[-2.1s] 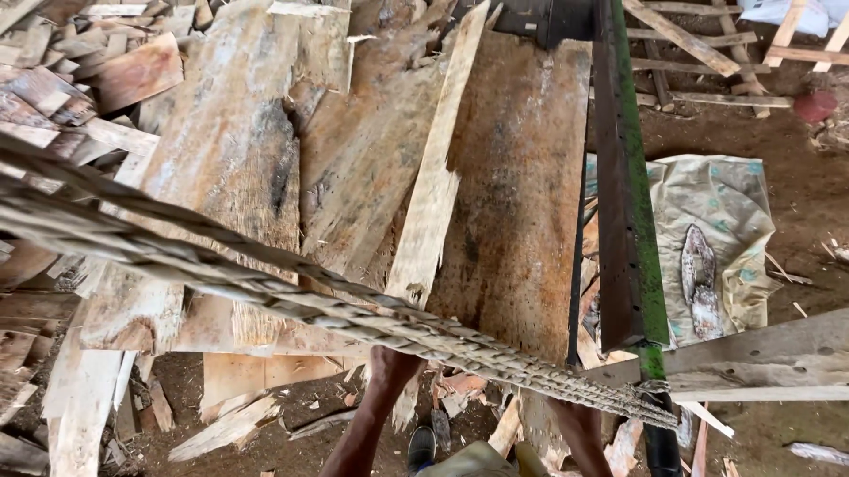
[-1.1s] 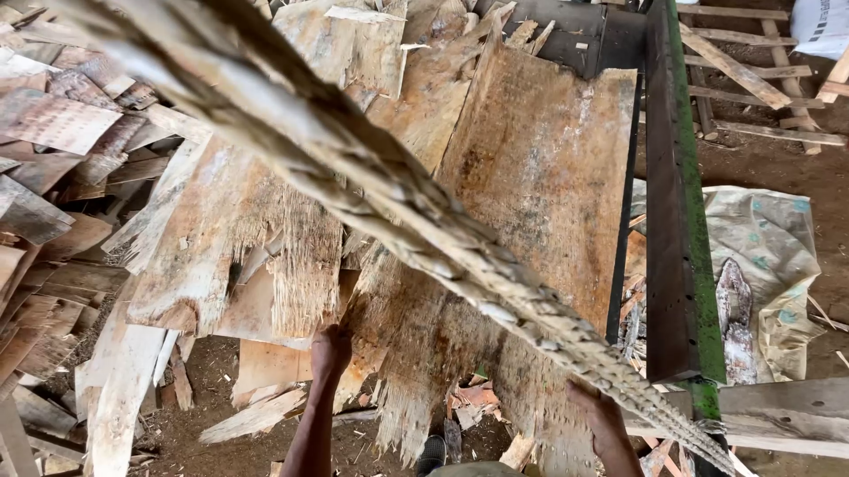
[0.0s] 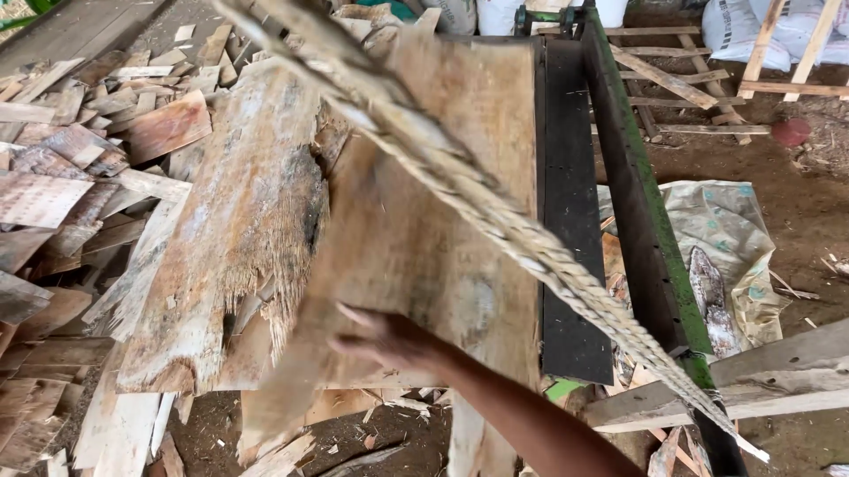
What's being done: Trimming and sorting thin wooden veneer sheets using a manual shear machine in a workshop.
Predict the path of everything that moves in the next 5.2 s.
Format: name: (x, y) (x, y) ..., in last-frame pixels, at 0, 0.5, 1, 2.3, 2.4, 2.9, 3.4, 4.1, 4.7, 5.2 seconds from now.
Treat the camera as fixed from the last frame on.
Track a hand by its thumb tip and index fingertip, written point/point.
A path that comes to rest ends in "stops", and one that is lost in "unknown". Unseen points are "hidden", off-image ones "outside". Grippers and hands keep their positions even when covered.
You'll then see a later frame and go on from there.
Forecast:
wide curled veneer sheet: (431, 238) (435, 269) (445, 253) (477, 240) (479, 253) (508, 266) (520, 270) (501, 261) (504, 256) (505, 250)
right hand: (336, 339)/(348, 298) (544, 364)/(532, 373) (564, 386)/(572, 363) (559, 366)/(543, 368) (554, 363)/(539, 365) (611, 374)/(604, 365) (646, 366)/(645, 358) (735, 445)/(708, 424) (701, 445)/(707, 414) (702, 454)/(708, 424)

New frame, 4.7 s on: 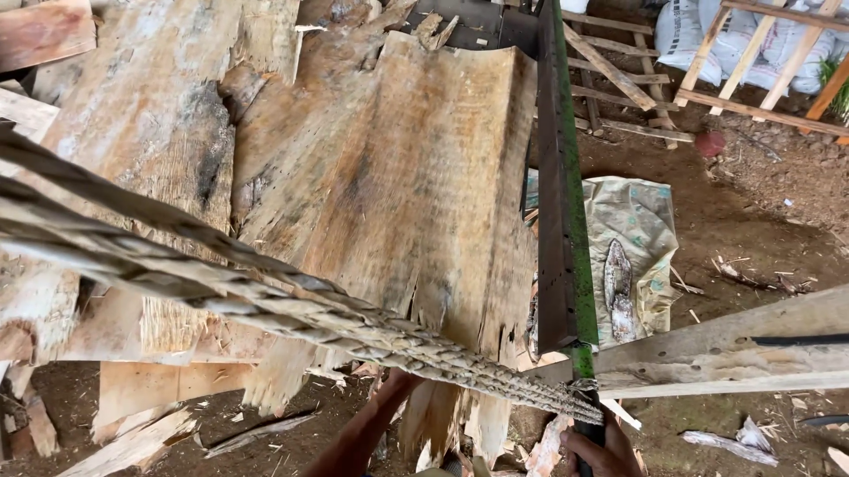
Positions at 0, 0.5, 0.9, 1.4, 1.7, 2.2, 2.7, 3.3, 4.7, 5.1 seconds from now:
wide curled veneer sheet: (424, 232) (427, 226) (422, 210) (433, 204) (441, 205) (436, 202) (440, 195) (448, 199) (460, 206) (440, 169)
green shear blade lever: (562, 186) (558, 195) (551, 193) (556, 197) (564, 196) (553, 206) (577, 196) (577, 200) (576, 213) (590, 214)
left hand: (436, 357)/(436, 343) (438, 339)/(432, 321) (452, 323)/(443, 315) (460, 316)/(444, 311) (462, 316)/(451, 310) (454, 321)/(456, 335) (415, 322)/(399, 311) (363, 285)/(336, 274) (398, 213)/(380, 201) (377, 191)/(377, 193)
right hand: (565, 429)/(579, 400) (565, 437)/(579, 409) (554, 431)/(560, 410) (569, 425)/(578, 406) (567, 422)/(578, 406) (540, 434)/(546, 423) (587, 410)/(589, 406) (594, 426)/(588, 419) (624, 439)/(623, 422) (597, 435)/(593, 420)

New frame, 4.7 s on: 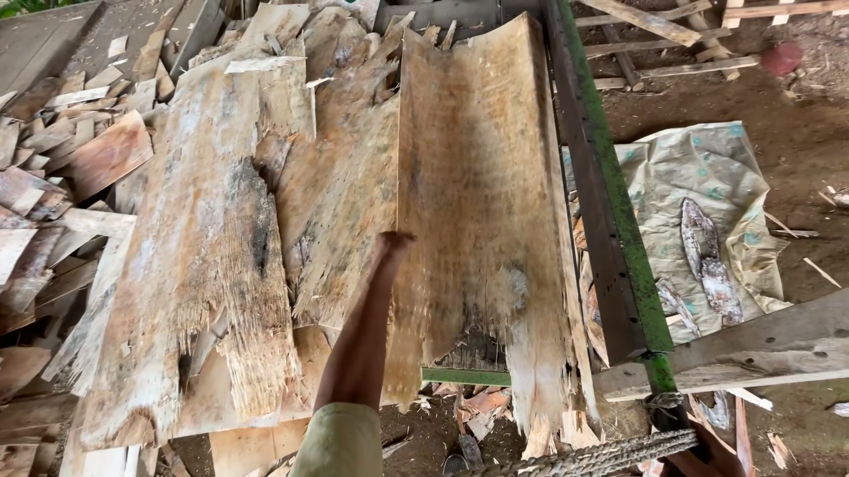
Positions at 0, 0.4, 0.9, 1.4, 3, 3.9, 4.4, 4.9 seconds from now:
wide curled veneer sheet: (478, 212) (437, 185) (399, 224) (417, 237) (409, 300) (352, 276) (361, 277) (350, 279)
left hand: (416, 235)/(397, 227) (382, 224)/(384, 225) (437, 320)/(448, 315) (400, 290)/(405, 292) (420, 371)/(419, 387) (422, 343)/(426, 354) (543, 209)/(517, 180) (525, 282)/(519, 247)
right hand: (717, 439)/(714, 417) (679, 442)/(673, 422) (670, 438)/(662, 425) (664, 458)/(636, 434) (626, 429)/(621, 432) (680, 434)/(680, 395) unknown

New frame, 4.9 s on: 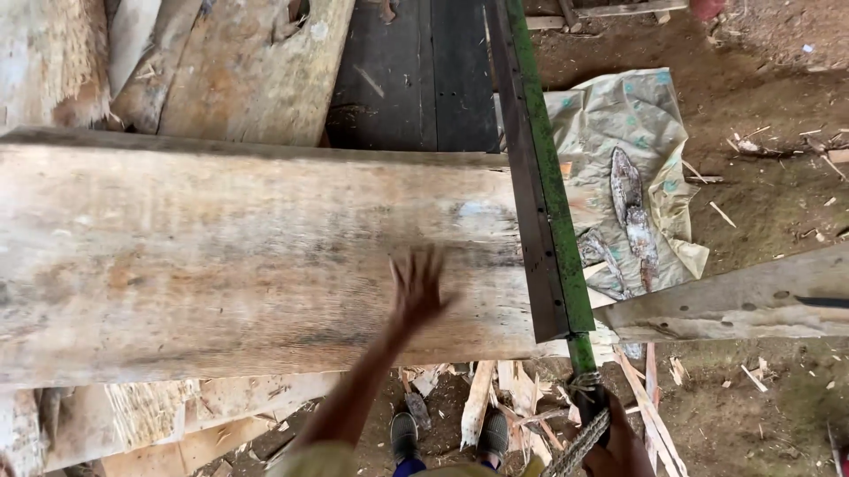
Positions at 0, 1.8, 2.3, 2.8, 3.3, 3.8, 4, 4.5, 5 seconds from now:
wide curled veneer sheet: (259, 258) (270, 252) (272, 241) (256, 241) (238, 239) (238, 239) (238, 239) (245, 231) (243, 222)
green shear blade lever: hidden hidden hidden (503, 146) (484, 188) (526, 213) (555, 205) (543, 195) (519, 199)
left hand: (448, 268)/(441, 230) (431, 182)/(409, 143) (428, 189)/(404, 156) (420, 251)/(407, 222) (598, 456)/(593, 401) (582, 432)/(584, 404) (372, 383)/(391, 368) (245, 347)/(249, 349) (242, 338)/(238, 341)

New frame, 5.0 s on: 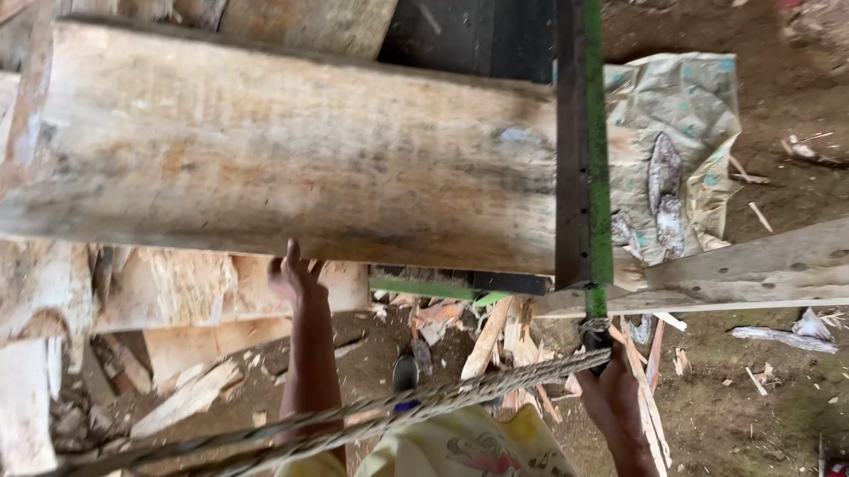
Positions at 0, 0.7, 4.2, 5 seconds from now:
wide curled veneer sheet: (299, 152) (281, 142) (267, 170) (208, 208)
green shear blade lever: (581, 133) (577, 137) (557, 126) (527, 113)
left hand: (293, 243)/(288, 247) (276, 227)/(264, 228) (589, 445)/(580, 409) (327, 291)/(330, 292)

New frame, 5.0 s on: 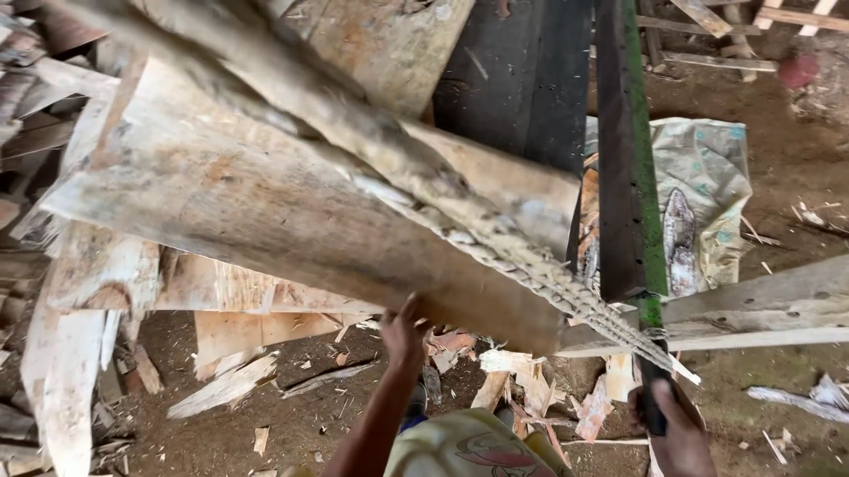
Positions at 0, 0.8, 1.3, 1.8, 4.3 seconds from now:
wide curled veneer sheet: (325, 205) (314, 252) (212, 242) outside outside
frayed veneer sheet with dark stain: (106, 265) (106, 265) (106, 265) (106, 265) (214, 107)
left hand: (413, 298)/(412, 300) (296, 337)/(295, 333) (243, 341)/(239, 319) outside/(9, 334) (162, 248)/(133, 243)
right hand: (659, 385)/(638, 382) (500, 268)/(517, 262) unknown

